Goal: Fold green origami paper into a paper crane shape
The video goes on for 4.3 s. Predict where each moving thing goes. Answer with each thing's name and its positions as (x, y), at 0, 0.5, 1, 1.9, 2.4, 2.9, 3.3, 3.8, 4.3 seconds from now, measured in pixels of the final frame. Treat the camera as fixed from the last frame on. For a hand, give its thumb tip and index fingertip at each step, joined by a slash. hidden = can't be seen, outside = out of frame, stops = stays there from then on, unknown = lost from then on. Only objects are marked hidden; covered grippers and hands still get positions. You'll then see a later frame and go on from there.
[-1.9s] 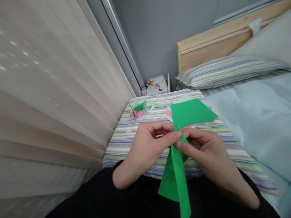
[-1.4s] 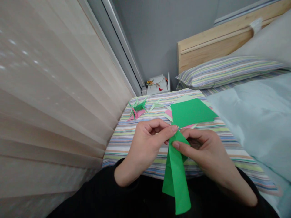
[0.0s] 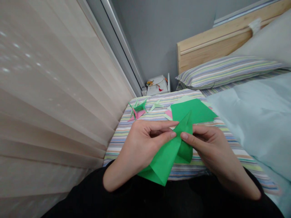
folded green origami paper: (173, 149) (174, 148) (174, 159) (172, 160) (171, 164) (175, 168) (174, 160) (175, 159) (177, 159)
left hand: (179, 134)/(181, 123) (179, 136)/(184, 127) (180, 142)/(183, 132) (188, 140)/(182, 138) (186, 131)/(181, 135) (187, 134)/(176, 138) (185, 132)/(172, 138) (182, 135)/(175, 140) (180, 136)/(175, 138)
right hand: (178, 134)/(182, 145) (177, 135)/(181, 144) (181, 132)/(185, 139) (173, 140)/(188, 150) (171, 142)/(186, 154) (170, 142)/(180, 153) (171, 145)/(172, 149) (174, 140)/(169, 146) (171, 142)/(173, 148)

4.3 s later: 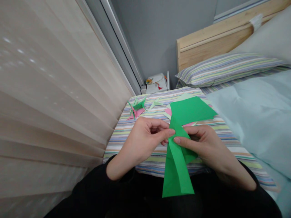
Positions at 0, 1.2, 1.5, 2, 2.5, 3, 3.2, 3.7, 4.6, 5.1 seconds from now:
folded green origami paper: (177, 157) (178, 138) (176, 141) (172, 157) (173, 156) (174, 155) (175, 159) (175, 160) (174, 153) (171, 153)
left hand: (180, 134)/(175, 137) (176, 130)/(176, 124) (176, 133)/(177, 128) (185, 134)/(175, 139) (185, 131)/(177, 138) (184, 129)/(179, 133) (185, 130)/(178, 134) (174, 117)/(172, 123) (181, 129)/(175, 134) (181, 128)/(173, 133)
right hand: (171, 140)/(173, 147) (175, 133)/(173, 130) (174, 134)/(175, 132) (171, 139)/(175, 147) (170, 138)/(176, 148) (171, 138)/(175, 146) (172, 136)/(177, 144) (171, 138)/(181, 149) (171, 140)/(173, 146) (170, 142)/(172, 146)

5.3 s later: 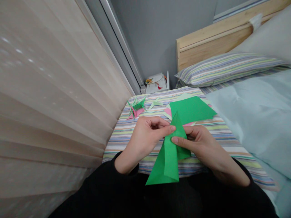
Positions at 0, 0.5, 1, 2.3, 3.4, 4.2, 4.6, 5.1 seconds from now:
folded green origami paper: (170, 153) (173, 153) (175, 136) (175, 110) (158, 125) (148, 129) (150, 131) (152, 133)
left hand: (181, 129)/(173, 132) (180, 131)/(171, 136) (172, 119)/(168, 124) (170, 142)/(163, 126) (149, 133)/(145, 123) (135, 123)/(139, 121) (139, 125)/(143, 125) (143, 130)/(145, 128)
right hand: (170, 141)/(172, 146) (171, 134)/(176, 143) (176, 130)/(177, 136) (168, 131)/(200, 101) (164, 139)/(155, 130) (158, 137)/(151, 132) (155, 140)/(154, 142) (164, 135)/(159, 137)

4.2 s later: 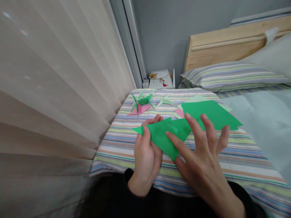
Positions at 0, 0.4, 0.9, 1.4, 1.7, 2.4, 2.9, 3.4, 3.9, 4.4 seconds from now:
folded green origami paper: (165, 134) (168, 137) (176, 142) (177, 146) (178, 146) (179, 149) (179, 147) (189, 160) (194, 178) (200, 157)
left hand: (147, 123)/(153, 121) (153, 126)/(161, 128) (166, 137)/(167, 134) (167, 136)/(168, 137) (164, 135)/(165, 136) (168, 134)/(170, 137) (167, 134)/(169, 136) (177, 139)/(181, 135) (182, 143)/(186, 137) (185, 148)/(186, 148)
right hand: (177, 146)/(168, 137) (175, 150)/(173, 153) (190, 145)/(184, 148) (186, 146)/(185, 152) (187, 146)/(187, 154) (186, 147)/(185, 154) (186, 147)/(188, 155) (190, 154)/(185, 145) (197, 171)/(193, 161) (211, 158)/(206, 159)

